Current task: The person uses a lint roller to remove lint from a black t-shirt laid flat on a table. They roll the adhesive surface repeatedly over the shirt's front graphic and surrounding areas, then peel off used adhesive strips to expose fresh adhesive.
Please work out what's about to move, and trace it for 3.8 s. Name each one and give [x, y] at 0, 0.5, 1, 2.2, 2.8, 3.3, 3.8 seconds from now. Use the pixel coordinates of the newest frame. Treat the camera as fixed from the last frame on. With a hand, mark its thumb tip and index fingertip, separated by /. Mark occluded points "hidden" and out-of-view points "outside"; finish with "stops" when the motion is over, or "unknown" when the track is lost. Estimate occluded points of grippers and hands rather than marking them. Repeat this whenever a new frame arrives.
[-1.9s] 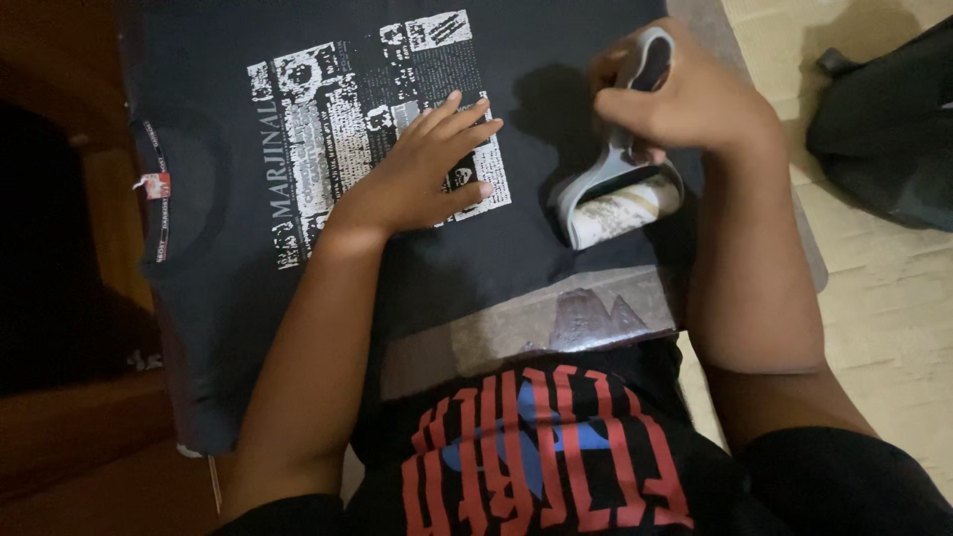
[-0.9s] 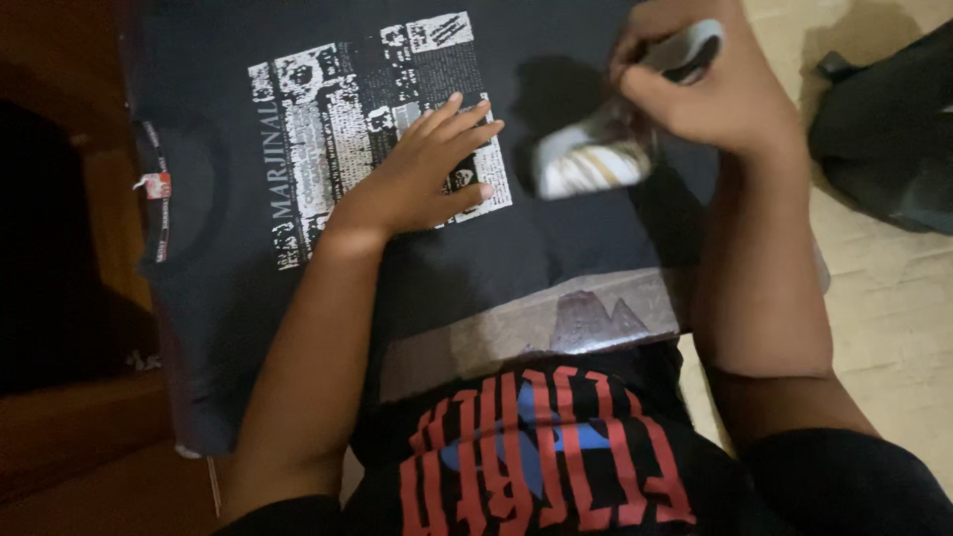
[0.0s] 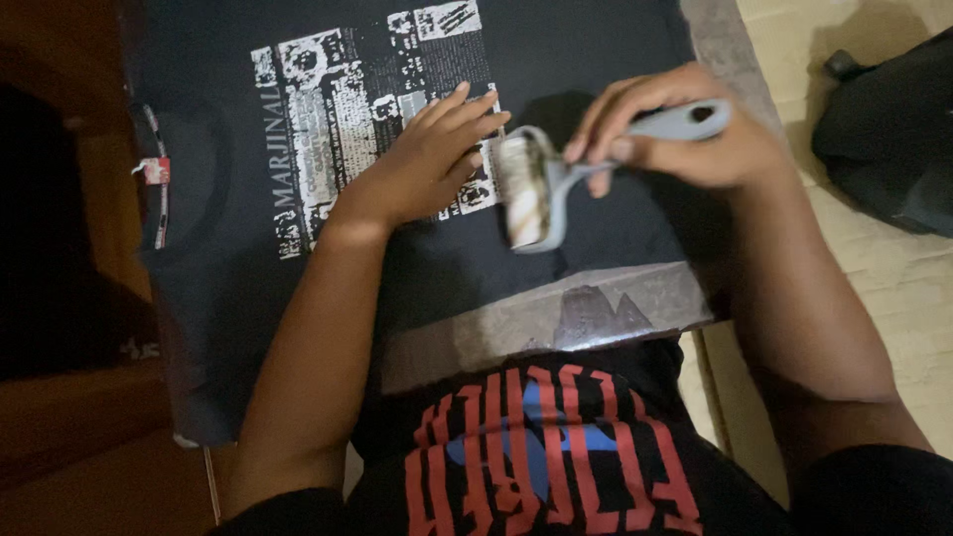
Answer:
gray-handled lint roller: [569, 170] [727, 150] [691, 158] [699, 155] [696, 136] [670, 43] hidden
right hand: [608, 156]/[596, 160] [811, 126]/[786, 139] [749, 137]/[728, 148] [744, 144]/[731, 144] [720, 147]/[709, 126] [685, 43]/[684, 25] outside

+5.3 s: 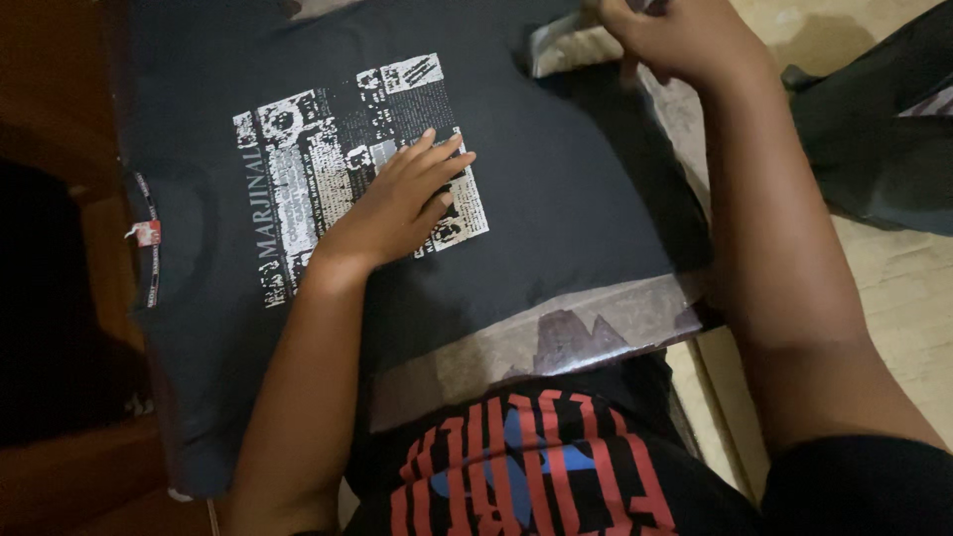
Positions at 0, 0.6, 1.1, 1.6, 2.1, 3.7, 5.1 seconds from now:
gray-handled lint roller: [599, 30] [573, 24] [646, 150] [661, 180] [662, 183] [545, 48] [552, 156]
right hand: [602, 5]/[604, 23] [606, 31]/[633, 53] [667, 132]/[650, 125] [687, 163]/[664, 158] [689, 174]/[671, 169] [534, 46]/[528, 39] [604, 134]/[575, 128]

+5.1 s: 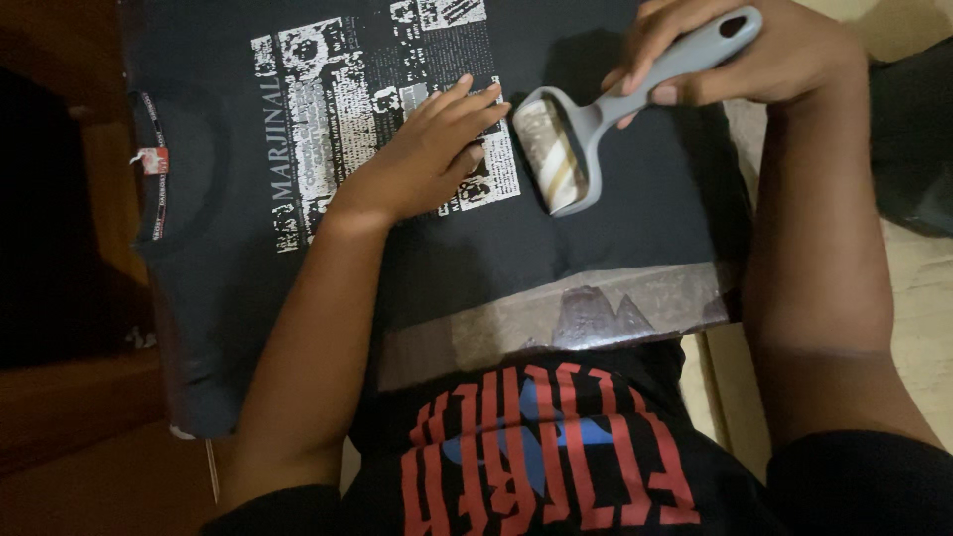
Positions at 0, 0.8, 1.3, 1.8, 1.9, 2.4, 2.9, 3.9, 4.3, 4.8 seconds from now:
gray-handled lint roller: [599, 119] [587, 132] [550, 147] [466, 171] [490, 164] [422, 191] [442, 196] [246, 237] [182, 267] [179, 282]
left hand: [484, 147]/[503, 104] [460, 120]/[488, 88] [423, 103]/[485, 87] [404, 62]/[470, 26] [370, 73]/[449, 33] [298, 203]/[303, 164] [201, 253]/[213, 215] [2, 313]/[109, 195] outside/[112, 195] [13, 313]/[131, 199]
right hand: [657, 100]/[628, 90] [643, 115]/[613, 107] [606, 140]/[574, 125] [533, 169]/[504, 155] [555, 157]/[526, 142] [494, 186]/[451, 166] [526, 203]/[469, 178] [291, 247]/[255, 224] [235, 270]/[190, 252] [231, 291]/[197, 273]

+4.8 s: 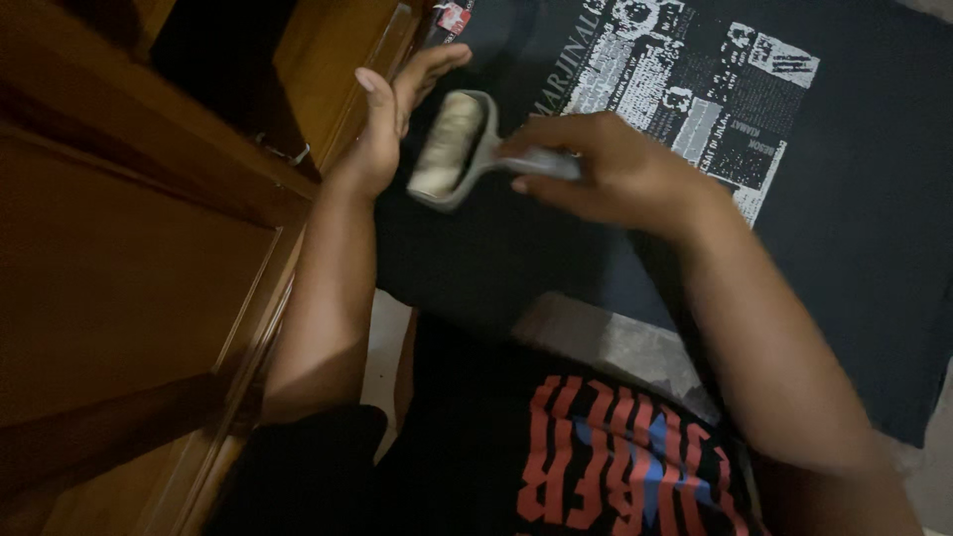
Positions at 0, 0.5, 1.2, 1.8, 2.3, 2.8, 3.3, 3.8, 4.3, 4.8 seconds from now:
gray-handled lint roller: [488, 153] [505, 163] [474, 159] [477, 163] [541, 178] [494, 168] [585, 147] [517, 123] [579, 143] [578, 148]
left hand: [355, 89]/[460, 49] [366, 86]/[465, 54] [371, 84]/[467, 54] [378, 87]/[469, 62] [384, 87]/[474, 69] [394, 90]/[475, 79] [391, 91]/[472, 77] [394, 94]/[466, 62] [486, 128]/[488, 85] [543, 134]/[530, 83]
right hand: [526, 191]/[504, 155] [535, 193]/[514, 161] [510, 196]/[487, 160] [507, 204]/[487, 168] [574, 211]/[550, 174] [520, 205]/[499, 164] [628, 179]/[599, 144] [549, 165]/[524, 115] [615, 173]/[593, 134] [616, 180]/[594, 142]

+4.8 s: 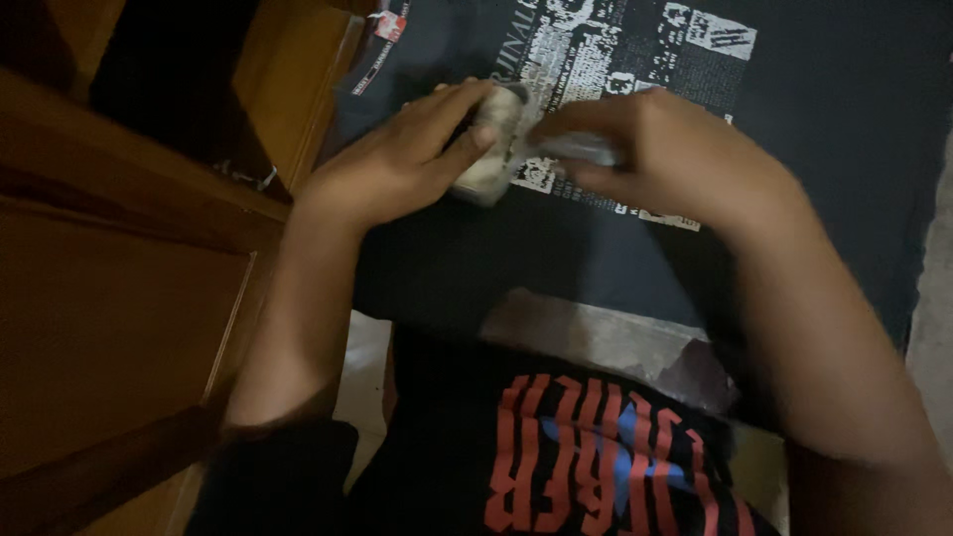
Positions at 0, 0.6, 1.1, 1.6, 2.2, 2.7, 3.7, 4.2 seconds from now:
gray-handled lint roller: [521, 146] [588, 174] [708, 207] [676, 197] [770, 225] [770, 225] [730, 178] [687, 164]
left hand: [489, 135]/[475, 85] [612, 137]/[619, 74] [627, 102]/[644, 103] [629, 112]/[632, 127] [619, 114]/[628, 121] [620, 113]/[629, 120] [610, 98]/[638, 96] [631, 139]/[628, 88]
right hand: [562, 174]/[537, 138] [637, 208]/[615, 165] [766, 249]/[724, 203] [724, 235]/[692, 197] [835, 259]/[800, 221] [827, 260]/[796, 222] [777, 213]/[755, 175] [723, 199]/[706, 165]

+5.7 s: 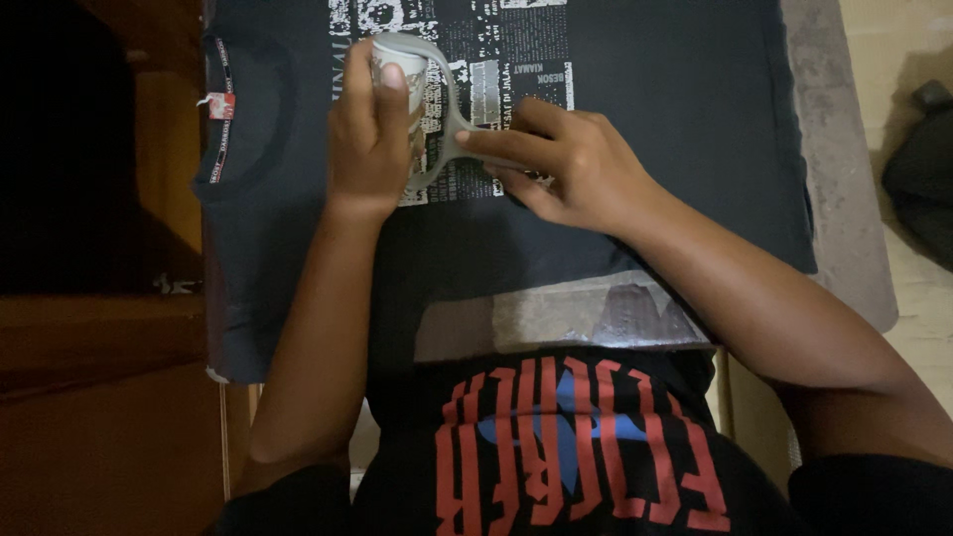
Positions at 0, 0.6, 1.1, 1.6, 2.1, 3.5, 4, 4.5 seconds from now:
gray-handled lint roller: [451, 131] [462, 127] [471, 120] [479, 127] [538, 106] [506, 110] [508, 108] [534, 117]
left hand: [392, 75]/[395, 45] [435, 96]/[394, 43] [446, 112]/[399, 35] [425, 103]/[415, 54] [433, 110]/[441, 84] [418, 245]/[402, 230] [422, 235]/[398, 227] [442, 177]/[422, 177]
right hand: [493, 171]/[465, 139] [506, 159]/[479, 129] [513, 149]/[491, 118] [525, 148]/[498, 120] [585, 123]/[556, 93] [550, 133]/[521, 101] [549, 136]/[520, 100] [569, 142]/[553, 108]

